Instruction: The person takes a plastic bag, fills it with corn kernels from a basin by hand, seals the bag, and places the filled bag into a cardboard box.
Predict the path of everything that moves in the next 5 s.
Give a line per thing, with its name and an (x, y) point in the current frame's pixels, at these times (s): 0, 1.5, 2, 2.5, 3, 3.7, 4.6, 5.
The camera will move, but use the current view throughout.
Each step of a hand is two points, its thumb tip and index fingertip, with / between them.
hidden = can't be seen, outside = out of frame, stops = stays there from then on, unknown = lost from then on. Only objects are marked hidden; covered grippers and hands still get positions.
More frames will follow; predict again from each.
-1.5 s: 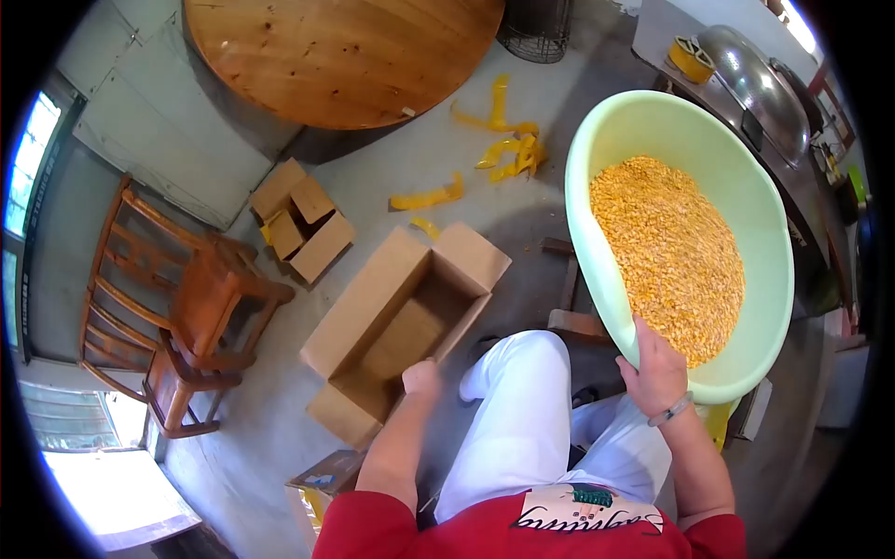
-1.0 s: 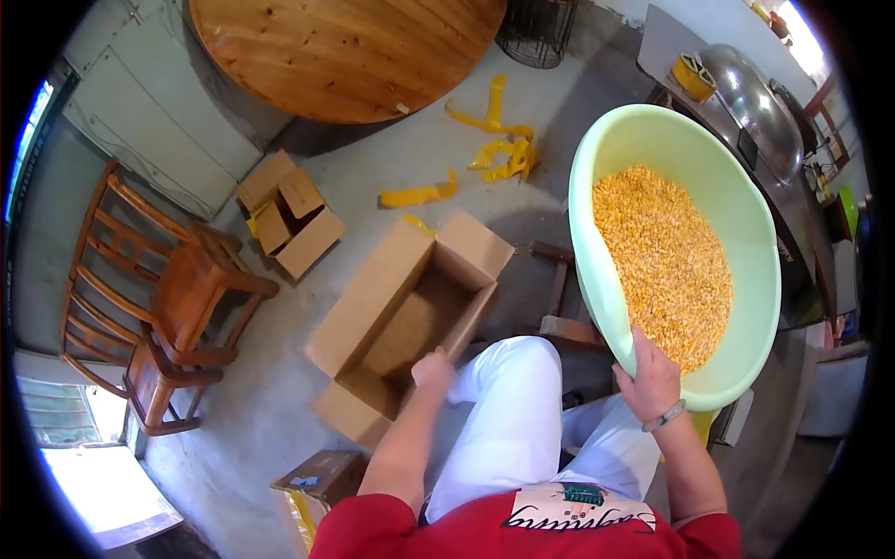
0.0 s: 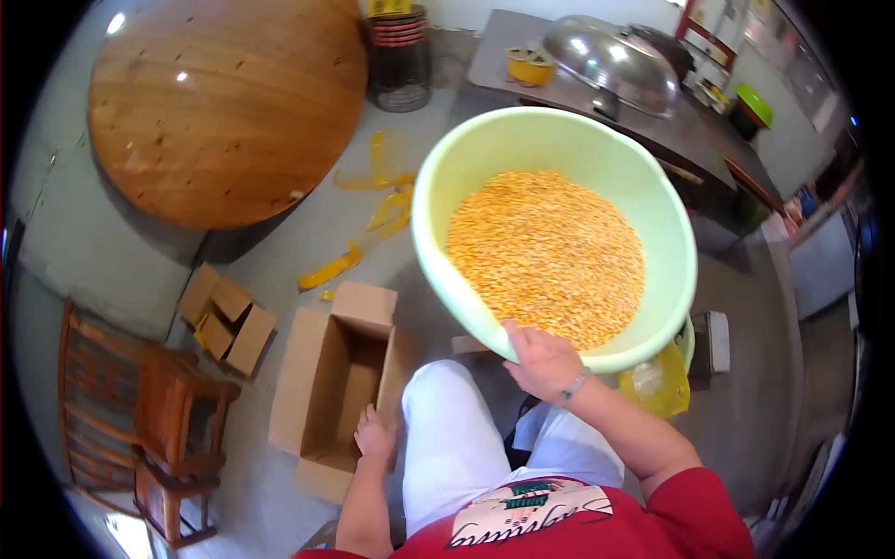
large open cardboard box: (343, 391) (371, 368) stops
left hand: (389, 421)/(369, 407) (575, 321)/(560, 306) (600, 328)/(601, 326) (595, 327)/(597, 325) (592, 328)/(594, 325) (596, 331)/(596, 327) (590, 328)/(590, 326) (581, 332)/(582, 329)
right hand: (512, 363)/(514, 328) (687, 326)/(689, 304) (605, 386)/(626, 374) (620, 361)/(618, 359) (619, 372)/(616, 369) (639, 410)/(638, 410) (629, 359)/(627, 361) (627, 377)/(627, 381)

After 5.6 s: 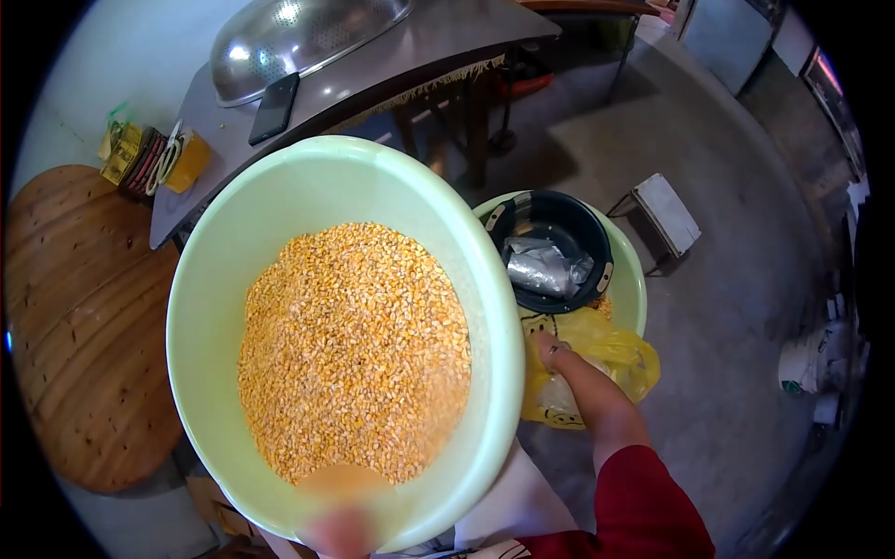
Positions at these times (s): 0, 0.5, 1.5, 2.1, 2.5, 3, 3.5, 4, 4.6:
clear plastic bag: (552, 268) (550, 264) (548, 264) (570, 382) (569, 492) (572, 540) (578, 533) outside outside
roll of clear plastic bags: (536, 273) (536, 273) (536, 273) (539, 272) (546, 342) (551, 341) (554, 309) stops
left hand: (356, 512)/(356, 507) (359, 510)/(358, 505) (354, 509)/(355, 506) (356, 523)/(355, 520) outside (518, 466)/(512, 438) (540, 474)/(536, 467) (517, 558)/(519, 546) outside
right hand: (539, 345)/(529, 337) (545, 295)/(546, 285) (571, 273)/(569, 267) (578, 380)/(581, 360) (571, 467)/(569, 459) (587, 506)/(577, 507) (606, 501)/(594, 503) outside/(536, 549) outside

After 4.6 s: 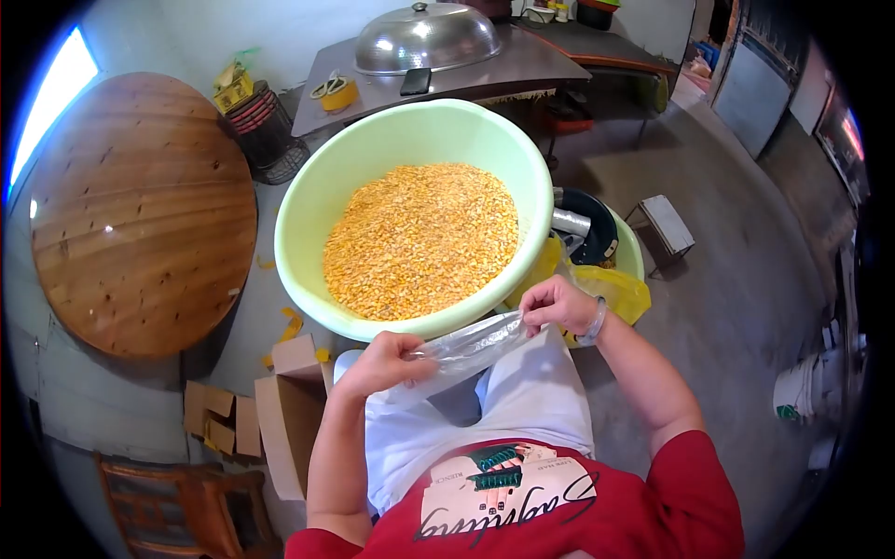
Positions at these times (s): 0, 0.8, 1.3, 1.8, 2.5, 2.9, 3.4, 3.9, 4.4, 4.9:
clear plastic bag: (463, 349) (473, 321) (473, 324) (486, 344) (493, 348) (482, 340) (455, 351) (475, 360) (475, 369) (474, 370)
left hand: (432, 368)/(430, 366) (465, 321)/(455, 283) (478, 310)/(478, 311) (489, 329)/(488, 331) (499, 340)/(499, 343) (490, 332)/(493, 332) (453, 322)/(460, 325) (469, 368)/(470, 341) (465, 338)/(475, 344) (476, 346)/(480, 350)
right hand: (525, 320)/(522, 319) (502, 308)/(497, 308) (511, 304)/(498, 292) (505, 321)/(505, 325) (507, 333)/(507, 329) (531, 295)/(519, 286) (489, 359)/(473, 348) (491, 347)/(486, 349) (498, 351)/(487, 348) (494, 343)/(491, 346)

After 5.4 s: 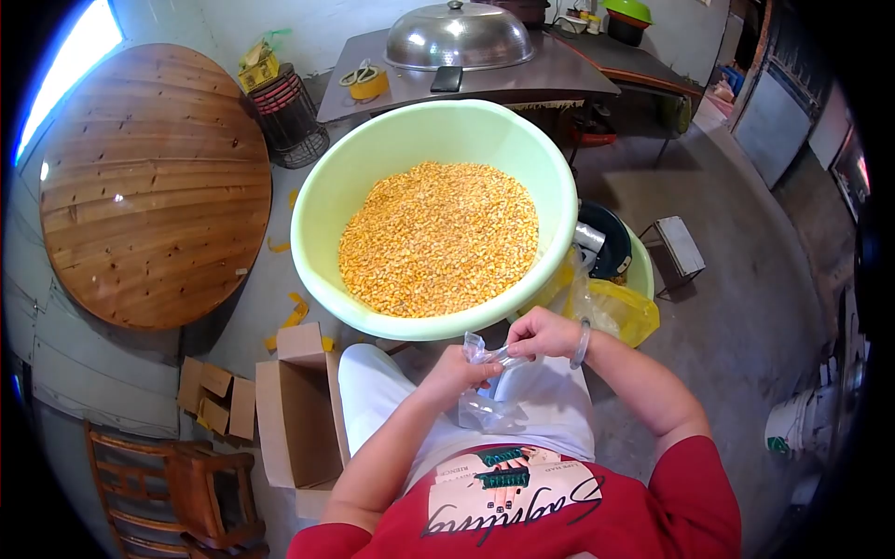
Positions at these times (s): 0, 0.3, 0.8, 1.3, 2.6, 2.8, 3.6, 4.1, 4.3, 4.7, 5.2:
clear plastic bag: (488, 380) (491, 380) (516, 357) (487, 359) (435, 328) (429, 326) (424, 329) (418, 326) stops
left hand: (501, 366)/(497, 367) (503, 366)/(502, 365) (520, 385)/(516, 385) (462, 317)/(465, 311) (432, 311)/(442, 307) (421, 308)/(431, 302) (408, 296)/(417, 298) (411, 299)/(416, 297) (414, 302)/(418, 294) (408, 295)/(414, 296) (399, 289)/(404, 286)
right hand: (510, 353)/(511, 355) (512, 348)/(513, 348) (554, 315)/(552, 317) (535, 339)/(527, 313) (473, 275)/(446, 245) (439, 300)/(432, 297) (422, 291)/(430, 295) (423, 301)/(424, 302) (422, 301)/(425, 299) (416, 304)/(428, 304) (424, 307)/(427, 302)

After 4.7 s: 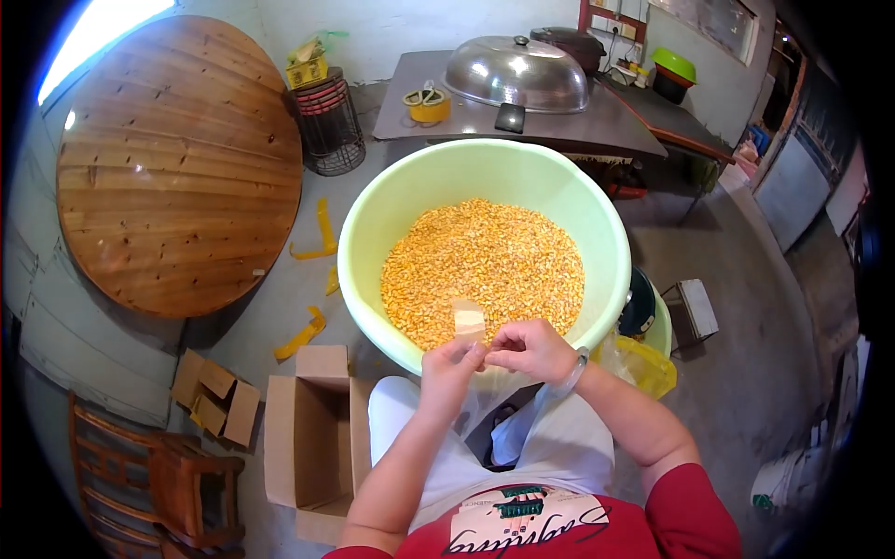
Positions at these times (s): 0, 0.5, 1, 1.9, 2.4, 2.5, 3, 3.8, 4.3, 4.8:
clear plastic bag: (487, 377) (487, 382) (490, 384) (481, 325) (491, 310) (503, 314) (506, 314) (507, 319) (502, 328) (475, 276)
left hand: (483, 349)/(487, 350) (474, 342)/(478, 339) (467, 336)/(476, 340) (486, 321)/(485, 320) (463, 309)/(478, 302) (478, 308)/(488, 304) (479, 309)/(479, 305) (464, 307)/(463, 305) (495, 307)/(488, 304) (448, 275)/(452, 279)
right hand: (492, 360)/(502, 360) (497, 362)/(499, 358) (488, 358)/(491, 356) (488, 327)/(492, 324) (527, 300)/(525, 299) (535, 296)/(533, 295) (526, 312)/(535, 296) (549, 313)/(548, 299) (531, 310)/(520, 271) (510, 258)/(503, 256)

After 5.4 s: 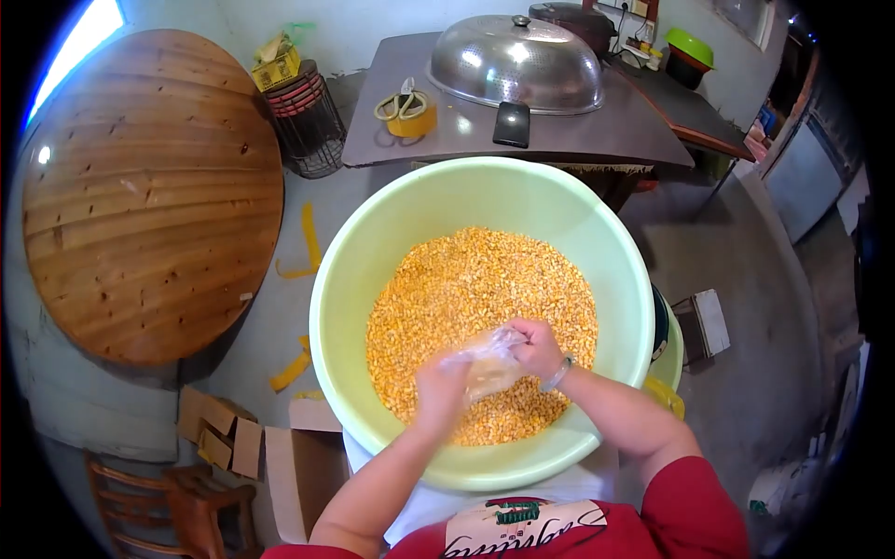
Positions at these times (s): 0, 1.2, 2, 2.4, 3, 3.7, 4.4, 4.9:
clear plastic bag: (485, 363) (468, 391) (488, 406) (491, 405) (489, 400) (488, 389) (492, 397) (494, 396)
left hand: (467, 362)/(465, 359) (446, 374)/(437, 381) (457, 397)/(452, 400) (457, 401)/(455, 402) (458, 391)/(456, 389) (457, 395)/(456, 390) (463, 402)/(460, 399) (455, 402)/(456, 397)
right hand: (507, 341)/(500, 336) (495, 406)/(489, 406) (462, 350)/(465, 335) (475, 334)/(485, 334) (475, 372)/(481, 381) (495, 408)/(482, 408) (503, 351)/(512, 345) (508, 332)/(519, 337)

